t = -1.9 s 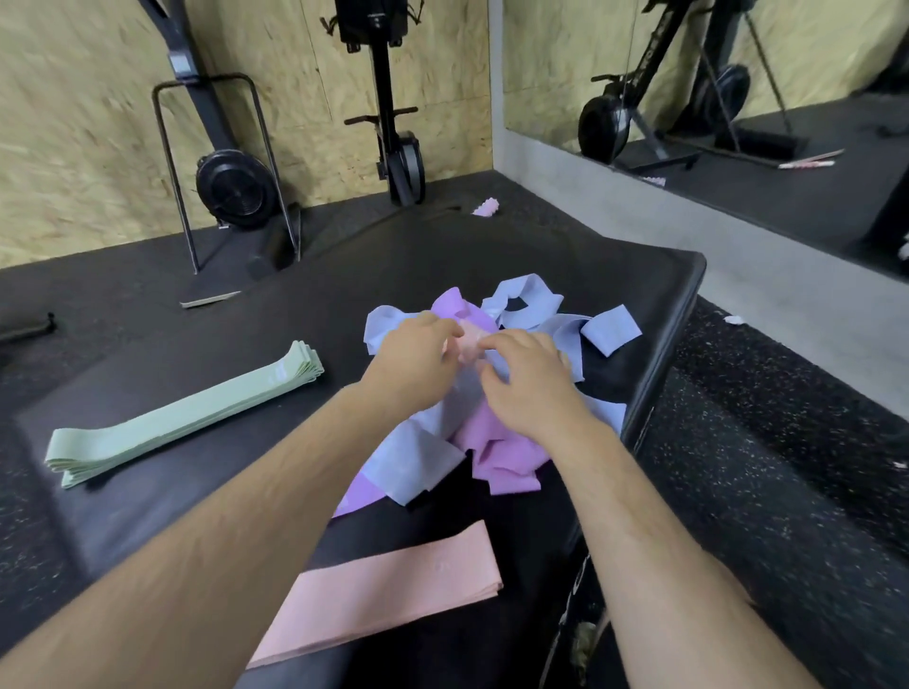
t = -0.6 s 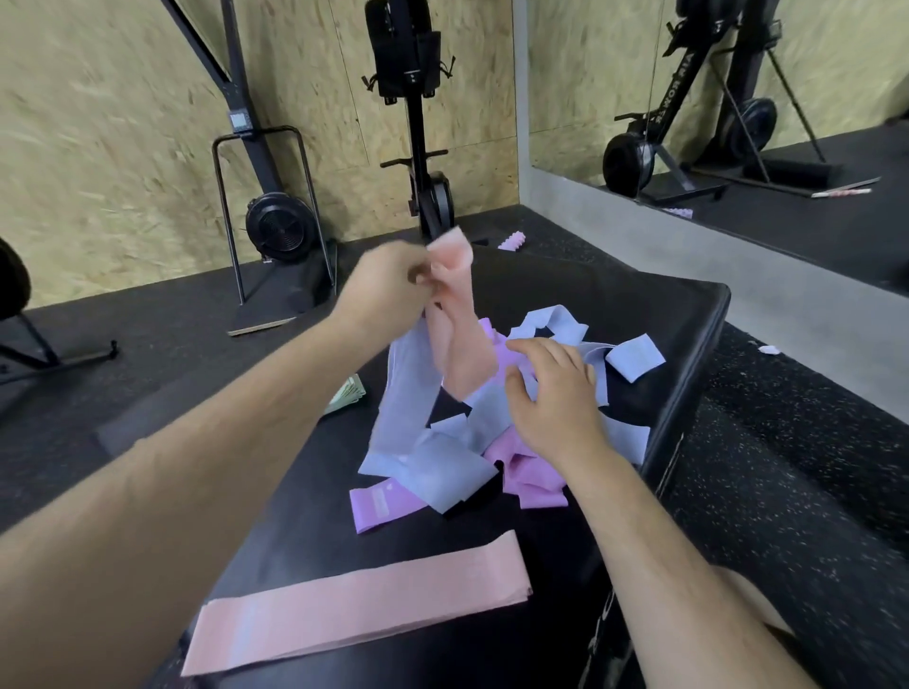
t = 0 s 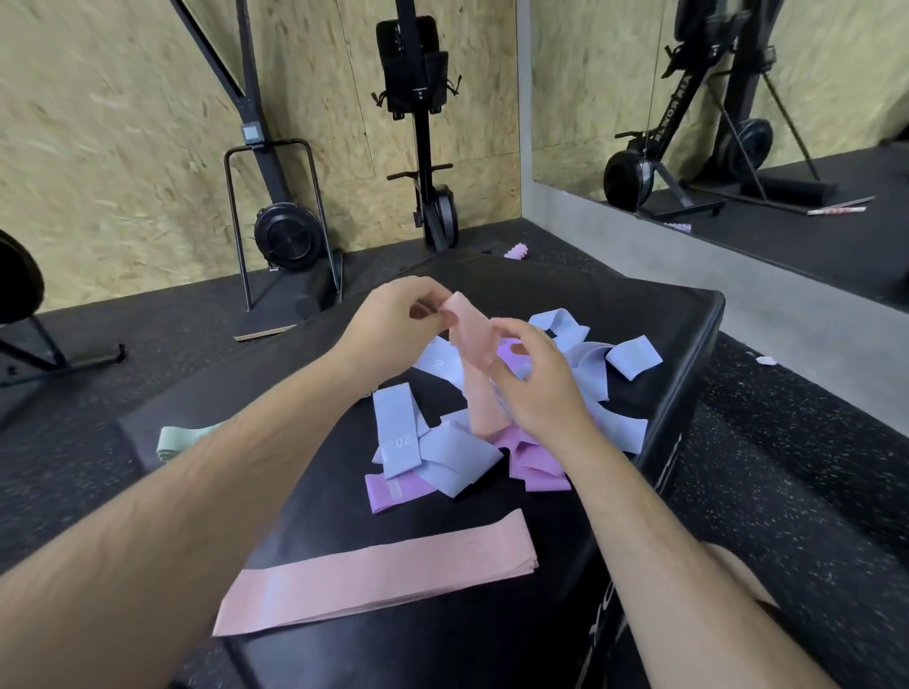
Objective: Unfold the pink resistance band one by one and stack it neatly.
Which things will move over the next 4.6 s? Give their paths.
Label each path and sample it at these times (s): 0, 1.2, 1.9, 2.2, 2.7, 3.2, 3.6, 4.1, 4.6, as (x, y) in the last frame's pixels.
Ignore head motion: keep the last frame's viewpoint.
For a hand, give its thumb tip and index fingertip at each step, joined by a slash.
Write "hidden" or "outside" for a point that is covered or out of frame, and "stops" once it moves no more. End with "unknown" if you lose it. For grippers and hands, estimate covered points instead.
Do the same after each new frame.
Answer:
pink resistance band: (477, 362) (351, 511) (397, 590) (384, 616) (368, 637) (368, 649) (382, 642) (321, 589) (353, 537)
left hand: (448, 316)/(456, 318) (283, 405)/(286, 380) (306, 608)/(342, 526) (343, 536)/(361, 513) (348, 536)/(312, 511) (341, 537)/(349, 523) (344, 549)/(347, 530) (205, 519)/(203, 510) (201, 541)/(190, 531)
right hand: (489, 356)/(485, 330) (373, 462)/(369, 441) (406, 520)/(382, 523) (391, 564)/(363, 561) (367, 541)/(367, 541) (376, 544)/(366, 507) (348, 577)/(348, 536) (394, 641)/(411, 618) (468, 517)/(496, 525)

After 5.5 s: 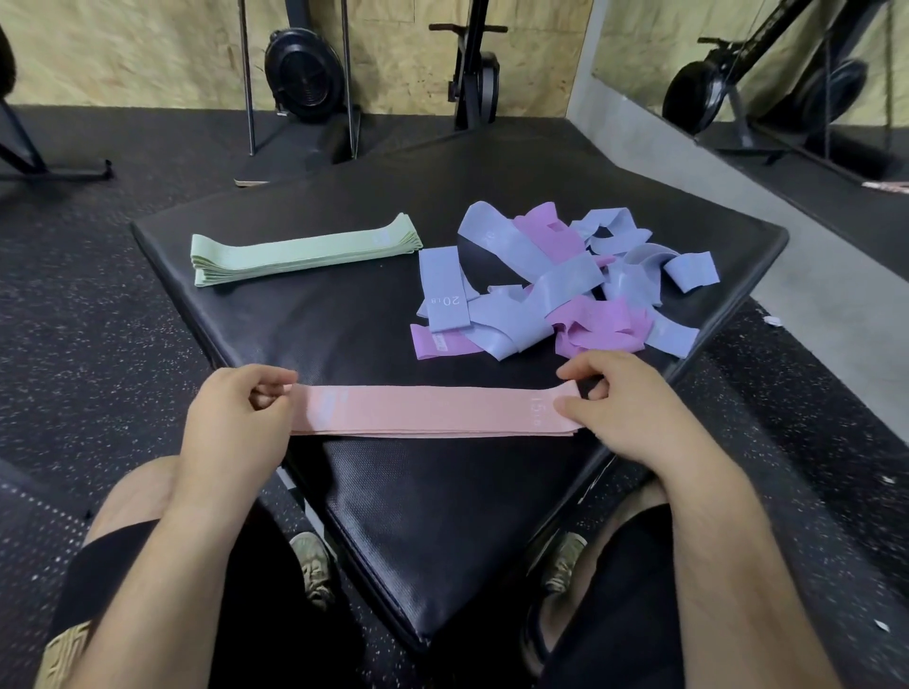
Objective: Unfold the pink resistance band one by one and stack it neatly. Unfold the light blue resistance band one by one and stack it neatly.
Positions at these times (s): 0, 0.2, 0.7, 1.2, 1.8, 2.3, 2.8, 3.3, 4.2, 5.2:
pink resistance band: (430, 408) (429, 408) (428, 408) (439, 407) (443, 412) (454, 424) (423, 424) (278, 316) (295, 286) (300, 288)
stack of pink resistance bands: (430, 423) (430, 423) (430, 423) (439, 414) (443, 417) (454, 425) (423, 422) (277, 318) (295, 288) (300, 291)
left hand: (279, 394)/(298, 376) (296, 389)/(306, 382) (291, 393)/(297, 376) (420, 408)/(429, 372) (405, 433)/(430, 392) (397, 435)/(386, 417) (295, 444)/(271, 434) (145, 328)/(135, 331) (199, 295)/(193, 300) (372, 288)/(372, 289)
right hand: (561, 401)/(556, 375) (556, 405)/(554, 381) (547, 394)/(551, 366) (461, 406)/(457, 368) (469, 412)/(447, 383) (545, 423)/(524, 422) (568, 444)/(563, 436) (421, 300)/(418, 285) (408, 266)/(403, 243) (414, 290)/(417, 280)

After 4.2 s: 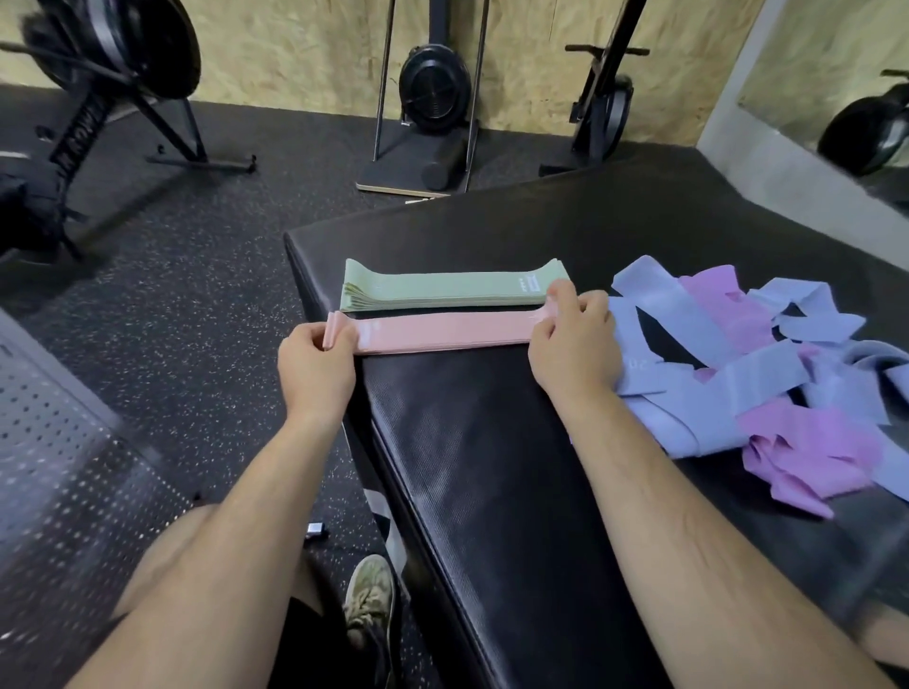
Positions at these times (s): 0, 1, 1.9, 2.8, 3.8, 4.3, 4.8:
light blue resistance band: (717, 398) (717, 398) (713, 404) (690, 449) (597, 468) (572, 420) (584, 456)
left hand: (347, 326)/(340, 330) (528, 351)/(526, 351) (649, 442)/(645, 437) (647, 426)/(654, 426) (582, 460)/(586, 418) (500, 415)/(481, 374) (467, 425)/(452, 393)
right hand: (560, 324)/(557, 297) (587, 370)/(587, 355) (791, 424)/(790, 398) (718, 471)/(723, 433) (603, 456)/(600, 446) (656, 418)/(653, 413) (661, 453)/(682, 457)

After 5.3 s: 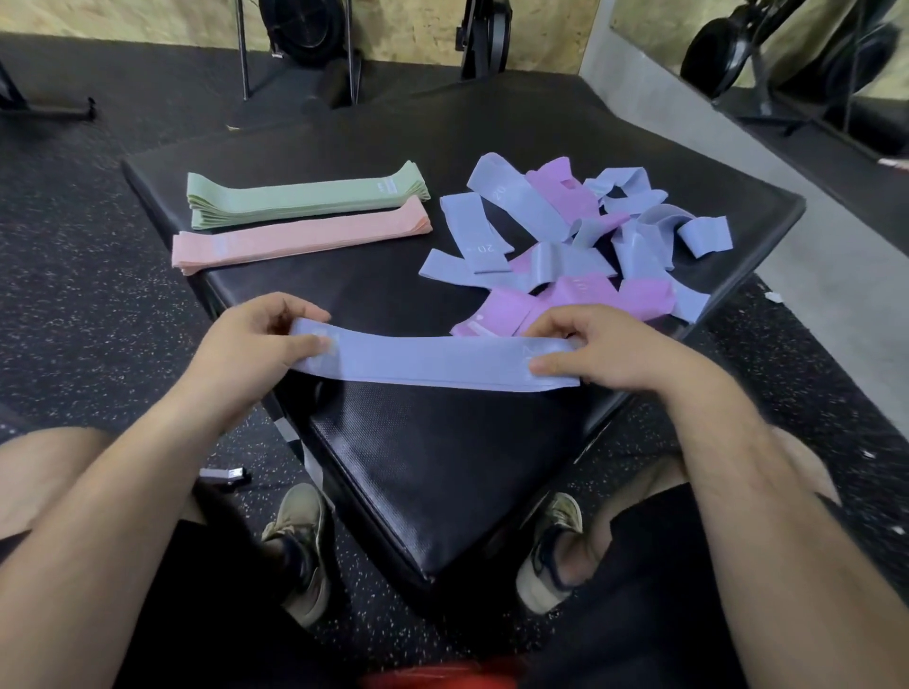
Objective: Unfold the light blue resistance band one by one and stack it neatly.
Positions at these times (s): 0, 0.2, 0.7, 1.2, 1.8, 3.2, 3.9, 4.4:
light blue resistance band: (433, 361) (436, 365) (457, 364) (457, 364) (406, 362) (436, 373) stops
light blue resistance band: (476, 233) (476, 233) (476, 233) (476, 233) (476, 233) (473, 232) (449, 274) (408, 271)
purple resistance band: (504, 314) (504, 314) (509, 315) (645, 187) (578, 238) stops
left hand: (330, 341)/(326, 326) (321, 331)/(328, 331) (463, 336)/(466, 336) (495, 332)/(491, 321) (533, 380)/(531, 345) (454, 267)/(461, 268) (433, 255)/(452, 262) (349, 236)/(364, 242)
right hand: (531, 364)/(524, 348) (544, 354)/(529, 348) (510, 320)/(525, 304) (651, 187)/(674, 170) (546, 361)/(536, 348) (493, 265)/(493, 284) (466, 263)/(443, 226) (461, 275)/(464, 276)

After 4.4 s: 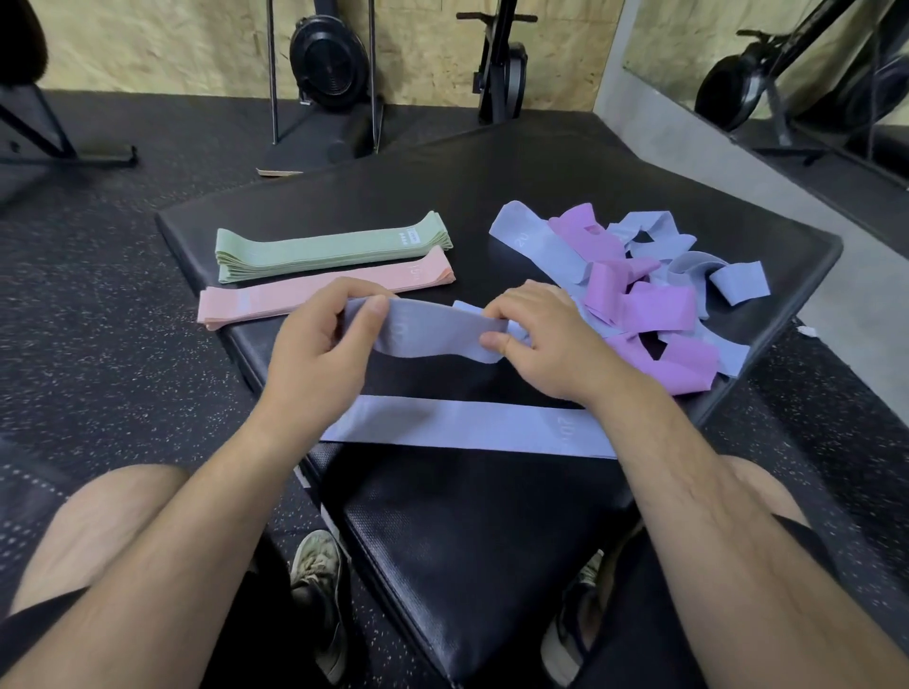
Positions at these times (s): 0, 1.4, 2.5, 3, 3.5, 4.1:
light blue resistance band: (433, 330) (464, 420) (450, 390) stops
light blue resistance band: (570, 338) (570, 338) (570, 338) (570, 338) (504, 309) (498, 328)
left hand: (375, 300)/(391, 307) (357, 397)/(339, 390) (338, 369)/(334, 363) (418, 344)/(425, 333) (460, 325)/(477, 303) (456, 344)/(462, 302)
right hand: (488, 332)/(490, 333) (593, 426)/(584, 410) (574, 378)/(570, 374) (538, 344)/(531, 350) (511, 338)/(500, 334) (477, 338)/(488, 332)

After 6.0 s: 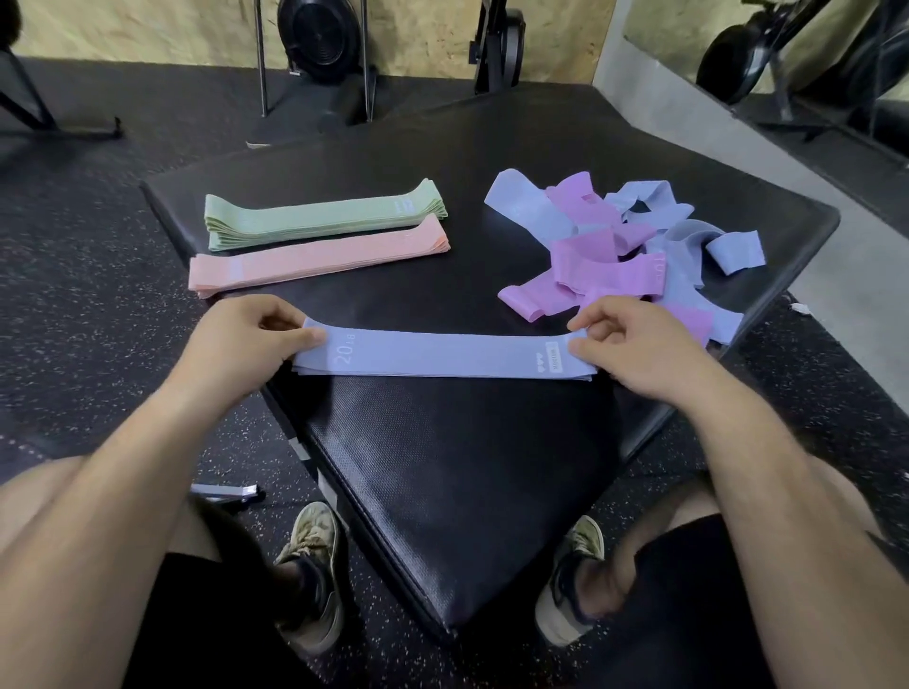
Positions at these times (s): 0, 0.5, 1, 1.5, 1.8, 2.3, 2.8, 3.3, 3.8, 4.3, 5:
light blue resistance band: (528, 206) (528, 206) (528, 206) (528, 206) (534, 208) (565, 115) (532, 222) (549, 254) (474, 310) (475, 291) (448, 350)
left hand: (325, 330)/(310, 331) (325, 338)/(314, 340) (459, 286)/(464, 290) (529, 205)/(535, 159) (505, 176)/(508, 185) (537, 74)/(556, 79) outside (477, 113)/(481, 78) (377, 265)/(369, 261) (343, 279)/(332, 272) (314, 335)/(312, 321)
right hand: (572, 342)/(570, 326) (570, 349)/(573, 356) (562, 273)/(551, 276) (579, 241)/(572, 225) (577, 235)/(571, 217) (570, 124)/(601, 62) outside (496, 152)/(492, 125) (524, 335)/(529, 333) (564, 327)/(593, 319) (575, 349)/(565, 332)

